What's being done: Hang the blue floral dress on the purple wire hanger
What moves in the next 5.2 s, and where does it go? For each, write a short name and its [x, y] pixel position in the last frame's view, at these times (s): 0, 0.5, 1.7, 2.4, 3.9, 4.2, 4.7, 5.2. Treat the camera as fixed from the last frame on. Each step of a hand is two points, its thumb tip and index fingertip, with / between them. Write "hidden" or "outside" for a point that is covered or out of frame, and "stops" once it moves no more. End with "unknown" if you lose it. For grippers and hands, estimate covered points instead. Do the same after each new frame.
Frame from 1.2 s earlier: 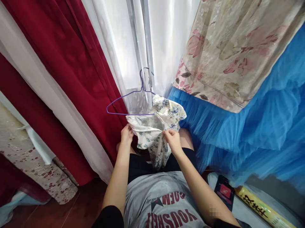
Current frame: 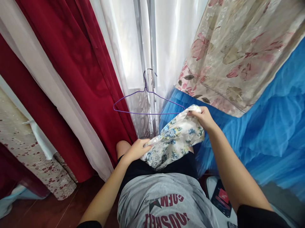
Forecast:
blue floral dress: [174, 139] [156, 132] [152, 130] [149, 130] [148, 124] [150, 129] [154, 129] [159, 127]
purple wire hanger: [147, 101] [147, 101] [147, 97] [126, 104] [154, 93] [155, 99] [159, 96] [159, 96]
left hand: [154, 145]/[150, 149] [132, 130]/[131, 135] [128, 97]/[127, 93] [118, 106]/[118, 110] [133, 141]/[134, 137] [146, 157]/[144, 150] [149, 163]/[148, 156] [157, 155]/[157, 152]
right hand: [188, 113]/[190, 115] [165, 96]/[166, 97] [176, 99]/[175, 107] [167, 100]/[165, 111] [177, 110]/[174, 88] [180, 116]/[175, 93] [157, 147]/[161, 153] [162, 148]/[163, 155]

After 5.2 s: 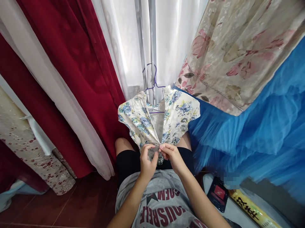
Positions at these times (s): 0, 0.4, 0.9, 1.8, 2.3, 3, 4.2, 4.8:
blue floral dress: [157, 125] [156, 124] [152, 123] [157, 125] [165, 118] [154, 118] [160, 151] [159, 139]
left hand: [155, 152]/[155, 148] [164, 146]/[165, 148] [156, 148]/[158, 147] [162, 95]/[160, 99] [156, 89]/[151, 94] [114, 92]/[119, 98] [162, 124]/[164, 131] [133, 137]/[133, 138]
right hand: [160, 145]/[161, 152] [164, 142]/[162, 147] [157, 94]/[155, 97] [158, 99]/[159, 106] [154, 107]/[151, 111] [156, 123]/[158, 128] unknown

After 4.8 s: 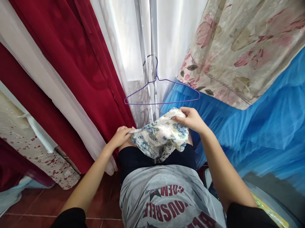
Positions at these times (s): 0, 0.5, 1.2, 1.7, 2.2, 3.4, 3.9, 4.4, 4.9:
blue floral dress: [161, 135] [150, 125] [157, 126] [162, 119] [158, 119] hidden [145, 125] [146, 124] [150, 119]
purple wire hanger: [159, 91] [159, 91] [158, 90] [156, 90] [155, 90] hidden hidden [150, 94] [150, 94]
right hand: [173, 119]/[175, 118] [169, 105]/[170, 110] [188, 103]/[195, 86] [192, 89]/[186, 97] [191, 90]/[183, 99] [212, 139]/[175, 135] [175, 144]/[166, 144] [156, 136]/[159, 140] [160, 137]/[162, 143]

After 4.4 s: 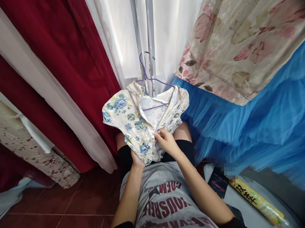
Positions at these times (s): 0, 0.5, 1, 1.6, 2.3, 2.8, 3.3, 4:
blue floral dress: [144, 122] [148, 117] [147, 114] [147, 118] [149, 121] [150, 119] [160, 145] [175, 119]
right hand: [154, 133]/[157, 138] [158, 135]/[161, 141] [155, 137]/[157, 142] [150, 88]/[152, 96] [146, 100]/[151, 105] [147, 123]/[151, 126] [151, 142]/[150, 136] [190, 86]/[192, 87]

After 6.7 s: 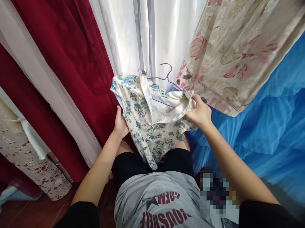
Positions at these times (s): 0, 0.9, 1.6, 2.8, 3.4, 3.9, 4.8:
blue floral dress: [152, 120] [153, 129] [157, 125] [155, 129] [161, 128] [171, 125] [173, 155]
purple wire hanger: [165, 91] [155, 99] stops
right hand: [181, 108]/[187, 97] [160, 142]/[161, 148] [160, 147]/[160, 150] [159, 109]/[161, 112] [171, 129]/[172, 133] [178, 134]/[180, 135] [181, 141]/[180, 151]

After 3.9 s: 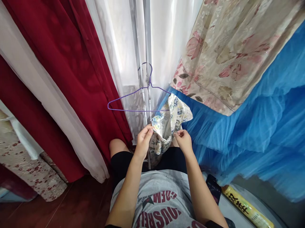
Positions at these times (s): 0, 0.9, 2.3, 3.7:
blue floral dress: [167, 124] [168, 153] [147, 132] [152, 124]
left hand: [153, 128]/[156, 130] [159, 149]/[154, 149] [132, 102]/[132, 98] [114, 103]/[118, 107]
right hand: [174, 132]/[176, 134] [175, 139]/[175, 149] [171, 117]/[170, 106] [177, 103]/[174, 107]

